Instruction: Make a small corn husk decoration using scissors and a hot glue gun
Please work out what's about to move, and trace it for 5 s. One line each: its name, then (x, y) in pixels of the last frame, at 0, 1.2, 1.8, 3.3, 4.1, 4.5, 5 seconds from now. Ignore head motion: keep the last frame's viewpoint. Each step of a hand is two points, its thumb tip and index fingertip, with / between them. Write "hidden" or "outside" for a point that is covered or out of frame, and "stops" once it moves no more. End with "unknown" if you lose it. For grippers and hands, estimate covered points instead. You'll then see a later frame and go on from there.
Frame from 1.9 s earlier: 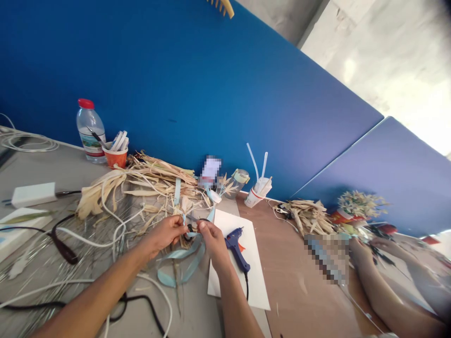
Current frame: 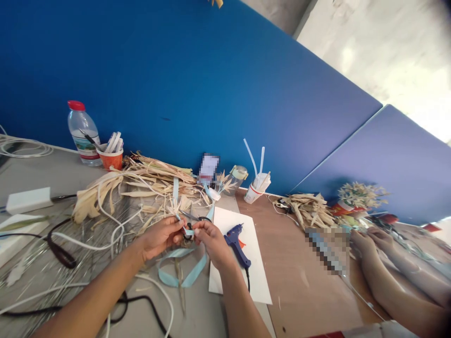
black-handled scissors: (197, 219) (197, 219) (197, 219) (191, 220) (230, 219) (220, 250) (219, 254)
long light blue ribbon: (195, 269) (191, 250) (187, 247) (179, 255) (182, 254) stops
left hand: (187, 221)/(186, 226) (183, 221)/(189, 222) (182, 219)/(184, 218) (168, 215)/(165, 227) (176, 222)/(182, 222) (175, 220)/(180, 218) (176, 215)/(180, 215)
right hand: (195, 230)/(195, 229) (212, 214)/(206, 214) (210, 187)/(211, 178) (200, 221)/(199, 217) (231, 214)/(222, 217) (229, 240)/(212, 239) (223, 254)/(206, 241)

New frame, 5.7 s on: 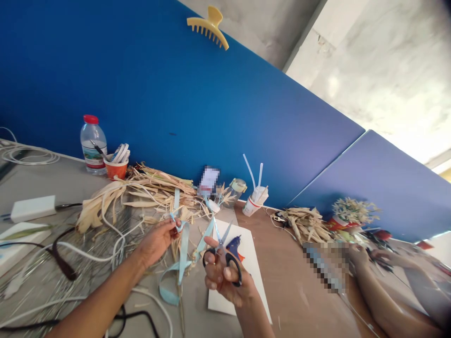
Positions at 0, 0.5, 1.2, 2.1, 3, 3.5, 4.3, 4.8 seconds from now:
black-handled scissors: (221, 251) (199, 260) (196, 258) (196, 259) (196, 258) (196, 255) stops
left hand: (178, 223)/(178, 222) (174, 225)/(176, 221) (177, 222)/(179, 224) (181, 224)/(185, 224) (182, 228)/(189, 222) (182, 226)/(186, 220) (179, 224)/(180, 220) (179, 225)/(182, 223)
right hand: (226, 270)/(212, 243) (196, 271)/(187, 262) (197, 276)/(187, 272) (190, 275)/(183, 266) (189, 274)/(182, 264) (188, 271)/(184, 261) (190, 266)/(186, 255) (190, 266)/(187, 257)

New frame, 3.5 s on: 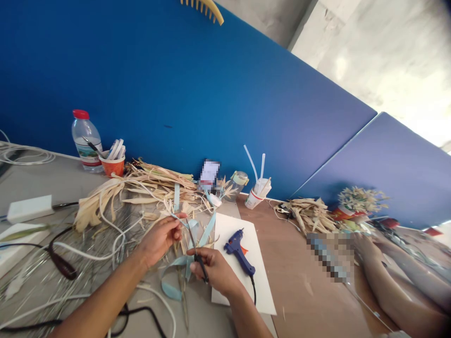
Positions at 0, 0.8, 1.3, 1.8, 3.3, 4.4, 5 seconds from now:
black-handled scissors: (196, 252) (198, 251) (196, 251) (197, 252) (201, 247) (208, 256) (230, 232)
left hand: (182, 222)/(186, 215) (179, 220)/(179, 216) (179, 220)/(182, 218) (180, 222)/(183, 217) (184, 228)/(186, 229) (178, 221)/(190, 222) (178, 215)/(185, 216)
right hand: (189, 267)/(185, 256) (192, 261)/(188, 250) (192, 262)/(188, 253) (191, 263)/(186, 250) (193, 259)/(190, 245) (213, 268)/(197, 267) (218, 240)/(218, 223)

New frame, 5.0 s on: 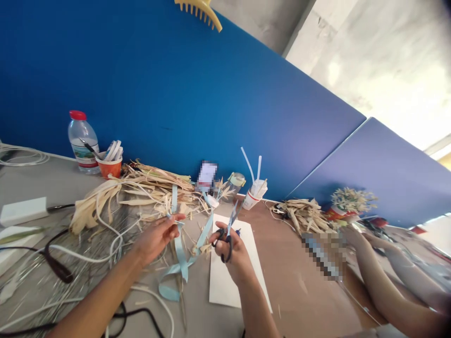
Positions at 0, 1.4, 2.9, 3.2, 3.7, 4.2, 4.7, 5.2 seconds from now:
black-handled scissors: (228, 232) (219, 218) (213, 217) (214, 217) (215, 220) (208, 221) (221, 221) (242, 221)
long light blue ribbon: (182, 258) (203, 262) (201, 263) (201, 264) (205, 258) (204, 259) (206, 256) (212, 254)
left hand: (176, 216)/(183, 218) (182, 223)/(186, 221) (193, 244)/(197, 243) (194, 243)/(193, 245) (187, 232)/(189, 234) (185, 231)/(189, 232) (179, 229)/(185, 226) (163, 210)/(163, 205)
right hand: (216, 241)/(216, 224) (209, 226)/(212, 215) (202, 229)/(204, 217) (204, 228)/(207, 218) (206, 227)/(208, 218) (197, 234)/(202, 218) (213, 221)/(219, 213) (236, 218)/(245, 213)

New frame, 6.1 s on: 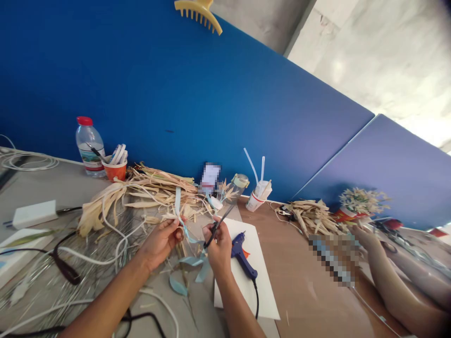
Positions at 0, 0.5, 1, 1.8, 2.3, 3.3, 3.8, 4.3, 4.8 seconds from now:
black-handled scissors: (218, 225) (210, 235) (200, 235) (201, 233) (195, 232) (203, 220) stops
long light blue ribbon: (196, 257) (195, 259) (194, 256) (193, 257) (190, 254) (190, 251) (187, 240) (188, 243) (199, 258)
small corn husk flower: (176, 217) (181, 217) (185, 218) (184, 218) (183, 216) (183, 217) (175, 213) (170, 210) (171, 211)
left hand: (182, 221)/(184, 220) (186, 223)/(187, 228) (189, 225)/(189, 232) (189, 225)/(189, 228) (188, 224)/(189, 229) (188, 224)/(189, 227) (182, 219)/(183, 221) (178, 215)/(178, 216) (176, 215)/(179, 217)
right hand: (206, 230)/(211, 218) (206, 240)/(212, 221) (199, 239)/(197, 222) (197, 236)/(194, 223) (195, 235)/(187, 225) (196, 231)/(189, 223) (181, 249)/(181, 239) (187, 239)/(182, 252) (198, 241)/(193, 257)

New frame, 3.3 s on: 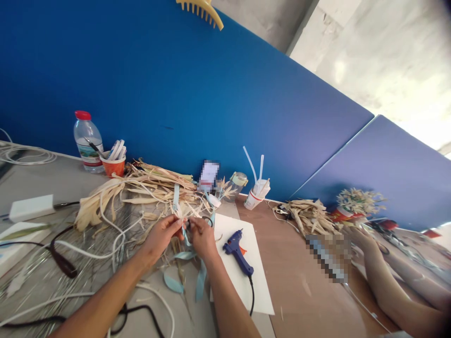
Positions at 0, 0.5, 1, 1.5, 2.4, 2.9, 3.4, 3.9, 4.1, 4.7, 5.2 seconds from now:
long light blue ribbon: (187, 247) (185, 237) (185, 239) (196, 253) (191, 239) (183, 246) (190, 240) (191, 240) (186, 242) (187, 241) (191, 241)
small corn husk flower: (180, 213) (173, 210) (167, 207) (168, 208) (169, 208) (168, 210) (170, 209) (171, 212) (171, 210) (173, 208) (169, 210)
left hand: (186, 221)/(187, 223) (179, 216)/(181, 218) (175, 212)/(176, 212) (174, 212)/(177, 213) (176, 214)/(180, 213) (172, 213)/(174, 213) (175, 214)/(178, 212) (178, 219)/(180, 218) (177, 219)/(180, 214) (180, 219)/(182, 214) (180, 220)/(179, 217)
right hand: (194, 228)/(186, 220) (178, 245)/(178, 236) (184, 235)/(179, 248) (195, 237)/(190, 253) (191, 237)/(189, 224) (182, 236)/(182, 251) (191, 231)/(188, 245) (195, 231)/(189, 237) (189, 236)/(181, 242) (191, 235)/(184, 242) (193, 233)/(188, 240)

